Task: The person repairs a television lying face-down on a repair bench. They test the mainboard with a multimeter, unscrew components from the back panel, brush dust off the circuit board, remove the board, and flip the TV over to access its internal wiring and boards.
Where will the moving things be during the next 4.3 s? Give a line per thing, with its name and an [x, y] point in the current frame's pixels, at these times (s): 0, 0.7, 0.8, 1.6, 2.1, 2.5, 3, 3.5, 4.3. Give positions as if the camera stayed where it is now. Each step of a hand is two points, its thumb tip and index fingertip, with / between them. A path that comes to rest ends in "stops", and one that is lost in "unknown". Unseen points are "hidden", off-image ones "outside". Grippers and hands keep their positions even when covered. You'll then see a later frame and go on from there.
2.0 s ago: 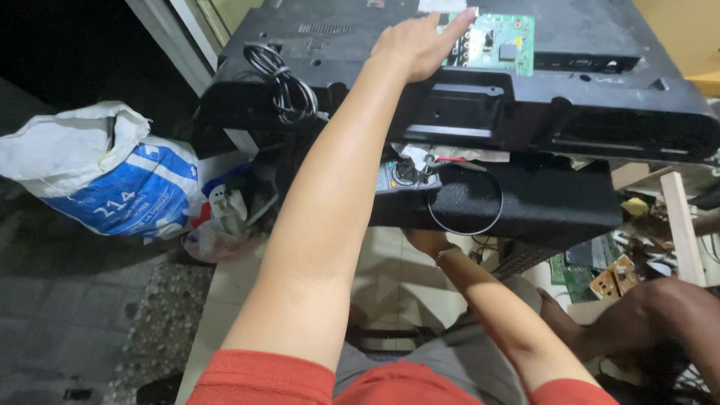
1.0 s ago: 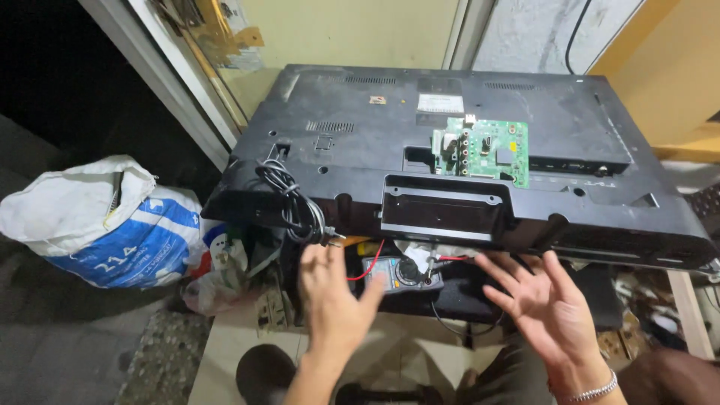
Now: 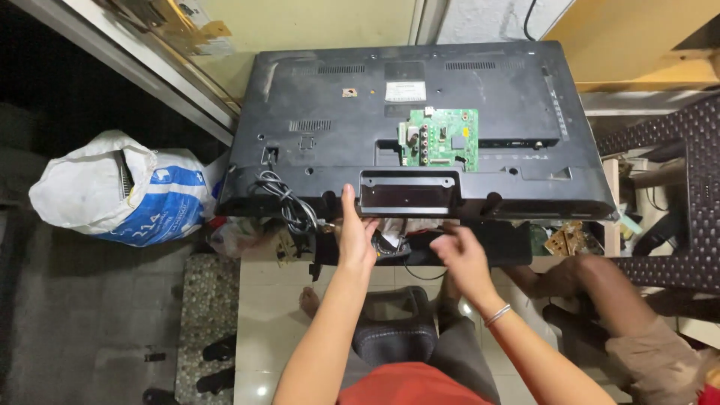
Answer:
black flat-screen television: [414, 129] [421, 156] [419, 156] [423, 157] [417, 149] [416, 152] [410, 151] stops
digital multimeter with leads: [390, 245] [390, 245] [390, 245] [385, 265] [385, 263] [385, 264] [388, 271] [394, 279] [398, 285]
crumpled white cloth: [393, 232] hidden hidden [393, 244] [393, 241] [392, 242] [397, 249] [409, 250] [417, 256]
orange-handled brush: hidden hidden hidden hidden hidden hidden hidden [378, 249] [373, 265]
right hand: [442, 244]/[442, 233] [393, 276]/[386, 231] [392, 275]/[380, 224] [408, 273]/[386, 229] [409, 270]/[384, 234] [408, 274]/[382, 223] [417, 278]/[388, 233] [424, 285]/[390, 241] [431, 288]/[393, 251]

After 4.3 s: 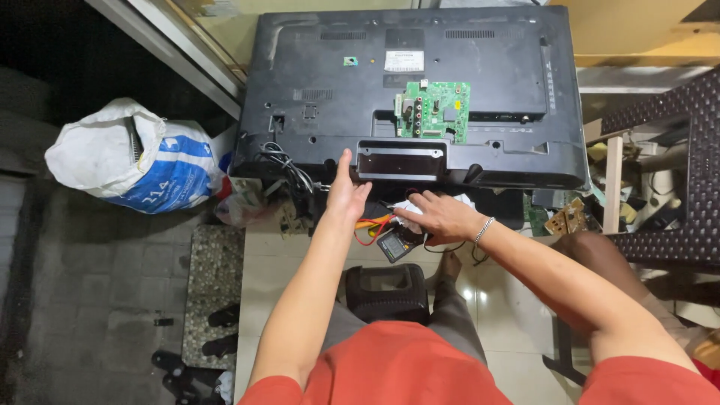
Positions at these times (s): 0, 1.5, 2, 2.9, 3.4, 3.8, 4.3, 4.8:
black flat-screen television: [409, 99] [420, 93] [420, 93] [420, 93] [402, 99] [398, 102] [415, 90] [425, 39]
digital multimeter with leads: [399, 242] [409, 242] [411, 242] [371, 126] [362, 127] [376, 57] stops
crumpled white cloth: [419, 213] [430, 211] [435, 206] [398, 94] [393, 98] [447, 27] stops
yellow and black screwdriver: [376, 231] [382, 224] [375, 217] [356, 103] [334, 102] [361, 104] stops
orange-handled brush: [374, 222] [368, 212] [361, 200] [344, 75] [326, 75] [353, 76] stops
left hand: [345, 154]/[362, 160] [420, 251]/[435, 240] [412, 226]/[440, 210] [384, 181]/[410, 177] [373, 177]/[379, 182] [367, 173]/[374, 171] [373, 171]/[387, 168] [370, 124]/[387, 115]
right hand: [432, 244]/[394, 208] [437, 252]/[403, 203] [445, 256]/[416, 195] [407, 142]/[383, 70] [417, 151]/[395, 80] [431, 157]/[422, 88] [425, 225]/[437, 190] [413, 129]/[415, 101]

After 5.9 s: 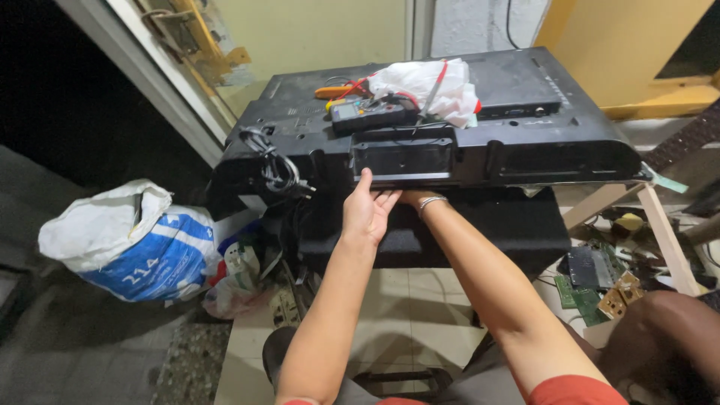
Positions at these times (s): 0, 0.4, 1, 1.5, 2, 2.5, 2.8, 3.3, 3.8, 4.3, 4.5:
black flat-screen television: [419, 118] [419, 132] [418, 142] [421, 144] [403, 104] stops
digital multimeter with leads: [371, 114] [371, 114] [371, 114] [371, 114] [371, 114] [371, 114] [371, 114] [371, 114] [341, 28] outside outside
crumpled white cloth: [428, 88] [428, 88] [428, 88] [428, 88] [428, 88] [428, 88] [391, 43] [386, 59] [380, 30] outside outside
blue solder spool: hidden hidden [445, 245] [450, 217] [513, 67] [475, 35] [475, 19] outside stops
left hand: [365, 172]/[381, 169] [370, 177]/[385, 175] [369, 187]/[385, 183] [380, 193]/[395, 193] [355, 174]/[371, 174] [359, 162]/[374, 179] [326, 120]/[343, 127] [284, 132]/[293, 134] [363, 113]/[343, 63] [336, 54]/[312, 12] [339, 22]/outside
right hand: [383, 180]/[384, 162] [390, 225]/[391, 221] [459, 253]/[455, 247] [461, 227]/[445, 217] [523, 92]/[524, 101] [487, 74]/[499, 71] [411, 39]/[429, 10] [400, 97]/[394, 54] [399, 87]/[397, 53] [438, 27]/[443, 26] outside

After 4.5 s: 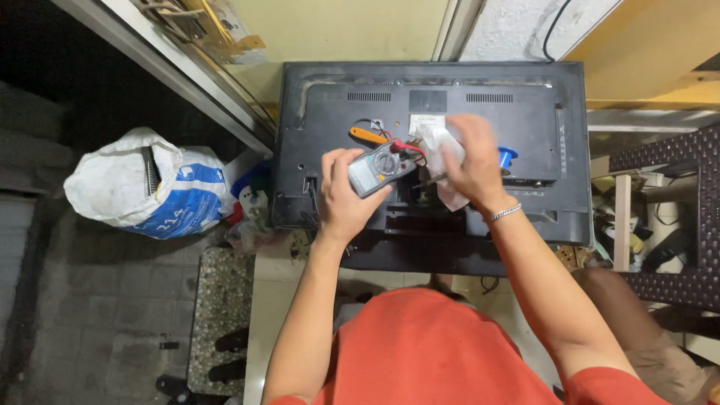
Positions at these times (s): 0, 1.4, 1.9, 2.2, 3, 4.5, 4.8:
digital multimeter with leads: [379, 169] [316, 109] [191, 80] [145, 102] [163, 215] [431, 190] [414, 202]
crumpled white cloth: [442, 158] [502, 135] stops
orange-handled brush: [369, 136] [369, 136] [369, 136] [369, 136] [444, 253] [548, 191] [526, 222]
left hand: [387, 189]/[360, 153] [331, 138]/[269, 103] [176, 127]/[152, 99] [131, 159]/[123, 123] [152, 243]/[164, 206] [461, 238]/[436, 198] [394, 258]/[394, 241]
right hand: [445, 146]/[450, 119] [433, 129]/[440, 82] [429, 111]/[444, 109] [464, 88]/[481, 89] [449, 248]/[438, 221] [535, 209]/[561, 191] [468, 188]/[474, 169]

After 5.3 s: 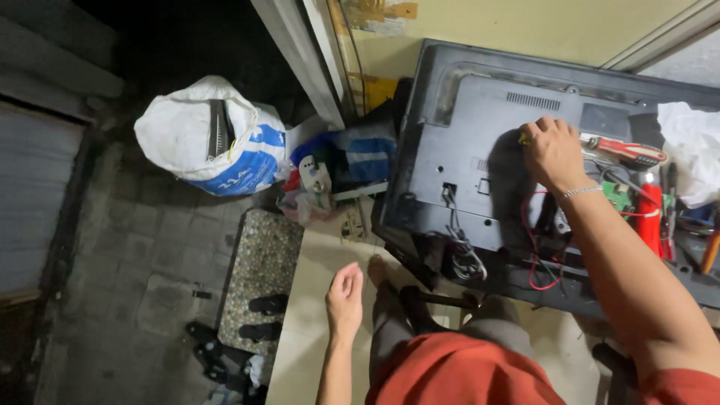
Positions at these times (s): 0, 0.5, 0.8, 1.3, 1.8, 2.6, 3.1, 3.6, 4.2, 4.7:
digital multimeter with leads: [554, 214] [554, 214] [554, 214] [554, 214] [554, 214] [554, 214] [554, 214] [496, 199] [476, 211] [498, 247]
yellow and black screwdriver: [524, 138] [567, 167] [582, 166] [653, 177] [636, 194] outside outside outside outside [554, 136]
left hand: [357, 274]/[355, 265] [419, 277]/[409, 242] [457, 258]/[455, 215] [456, 245]/[458, 209] [470, 244]/[458, 209] [472, 226]/[456, 192] [467, 220]/[456, 197] [459, 217]/[447, 197] [456, 223]/[449, 204] [440, 199]/[437, 183]
right hand: [529, 144]/[524, 130] [557, 190]/[580, 177] [559, 195]/[569, 183] [620, 213]/[635, 207] [599, 234]/[614, 221] outside outside outside outside [498, 170]/[504, 155]

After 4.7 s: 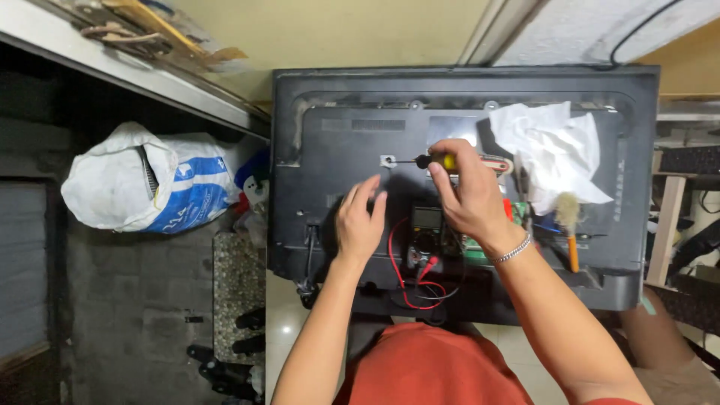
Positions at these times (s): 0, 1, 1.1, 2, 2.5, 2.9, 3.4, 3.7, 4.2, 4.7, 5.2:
yellow and black screwdriver: [439, 162] [434, 166] [435, 166] [394, 154] [370, 149] [366, 158] [370, 158] [373, 158] [369, 145] [393, 158] [378, 167]
black tweezers: [519, 174] [519, 174] [519, 174] [519, 174] [552, 178] [513, 194] [434, 169] [419, 168] [424, 160] stops
left hand: [382, 194]/[378, 177] [394, 177]/[394, 169] [395, 177]/[394, 170] [410, 167]/[397, 164] [404, 159]/[399, 157] [403, 161]/[398, 160] [404, 161]/[395, 162] [404, 159]/[396, 162] [400, 158]/[395, 150] [410, 161]/[401, 159] [406, 161]/[403, 158]
right hand: [431, 166]/[437, 149] [432, 174]/[432, 155] [434, 175]/[433, 156] [596, 178]/[599, 164] [518, 208]/[519, 200] [522, 201]/[524, 192] [443, 177]/[443, 170] [426, 177]/[428, 174] [435, 157]/[437, 152] stops

